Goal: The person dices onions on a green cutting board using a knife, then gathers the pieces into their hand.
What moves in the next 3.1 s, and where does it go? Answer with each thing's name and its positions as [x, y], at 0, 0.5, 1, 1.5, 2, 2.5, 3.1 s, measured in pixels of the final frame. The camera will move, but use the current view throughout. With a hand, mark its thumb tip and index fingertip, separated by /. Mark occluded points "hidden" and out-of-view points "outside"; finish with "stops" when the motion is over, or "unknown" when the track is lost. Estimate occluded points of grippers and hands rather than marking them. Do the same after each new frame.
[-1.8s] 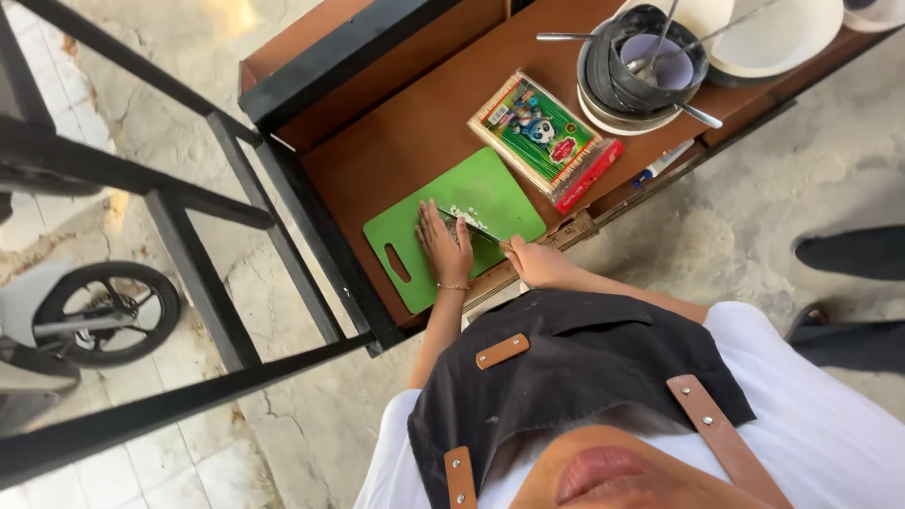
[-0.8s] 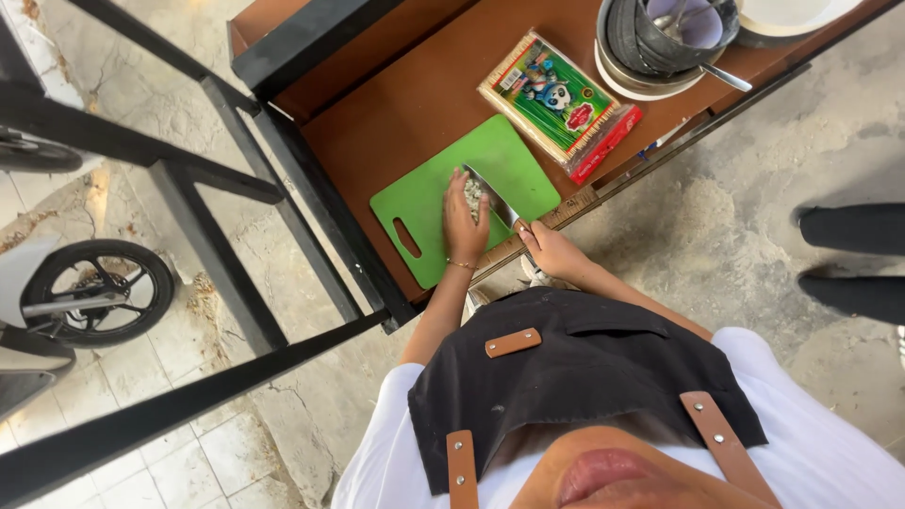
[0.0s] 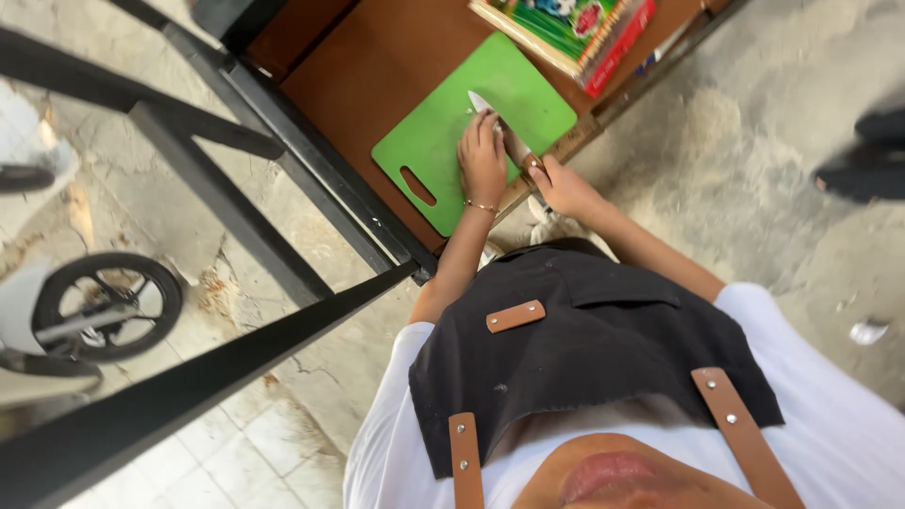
knife with wooden handle: [509, 139] [521, 143] [552, 129] [575, 132] [562, 156] hidden hidden
diced onion pieces: [496, 127] [500, 132] [504, 136] [514, 167] hidden hidden hidden
left hand: [498, 133]/[494, 115] [523, 136]/[510, 125] [496, 136]/[497, 122] [470, 175]/[462, 162] [502, 263]/[485, 259] [507, 244]/[506, 223] [509, 232]/[512, 212]
right hand: [533, 169]/[541, 165] [540, 178]/[551, 181] [566, 153]/[572, 154] [590, 144]/[585, 128] [579, 161]/[568, 144] [575, 140]/[561, 131] [583, 136]/[573, 130]

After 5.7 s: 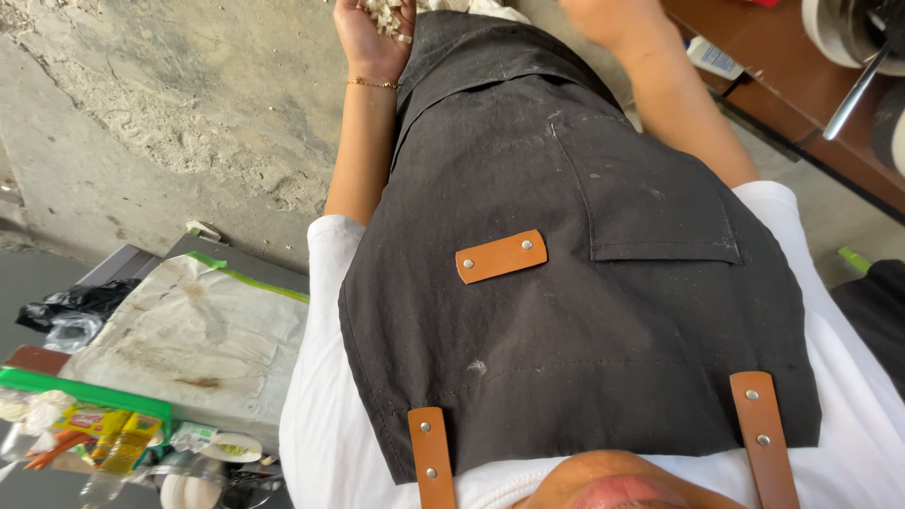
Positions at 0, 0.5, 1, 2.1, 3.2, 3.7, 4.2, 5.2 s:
knife with wooden handle: hidden hidden hidden [678, 84] [721, 3] outside outside outside

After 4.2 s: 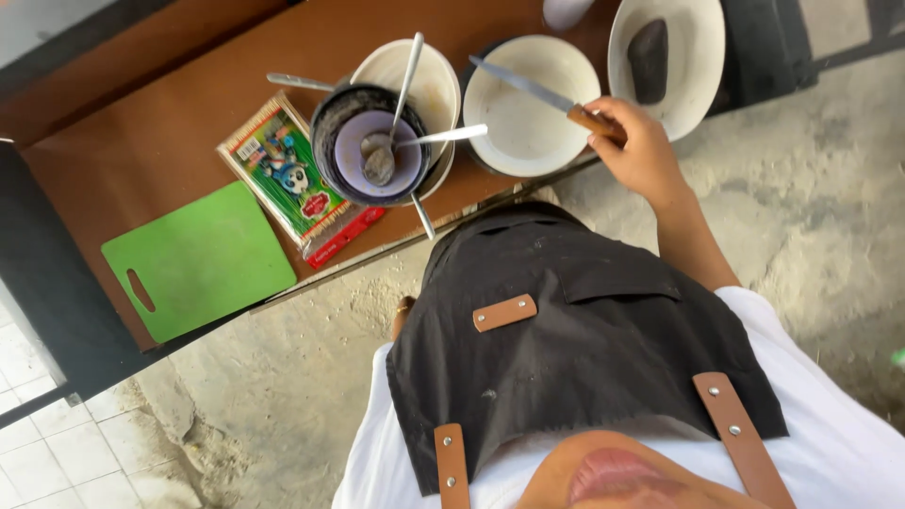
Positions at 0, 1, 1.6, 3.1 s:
knife with wooden handle: [552, 99] [520, 151] [594, 154] [639, 143]
left hand: [416, 302]/[419, 303] [411, 280]/[418, 260] [404, 290]/[404, 281] [427, 273]/[435, 254]
right hand: [590, 137]/[591, 106] [566, 166]/[558, 143] [614, 174]/[618, 159] [471, 261]/[458, 265]

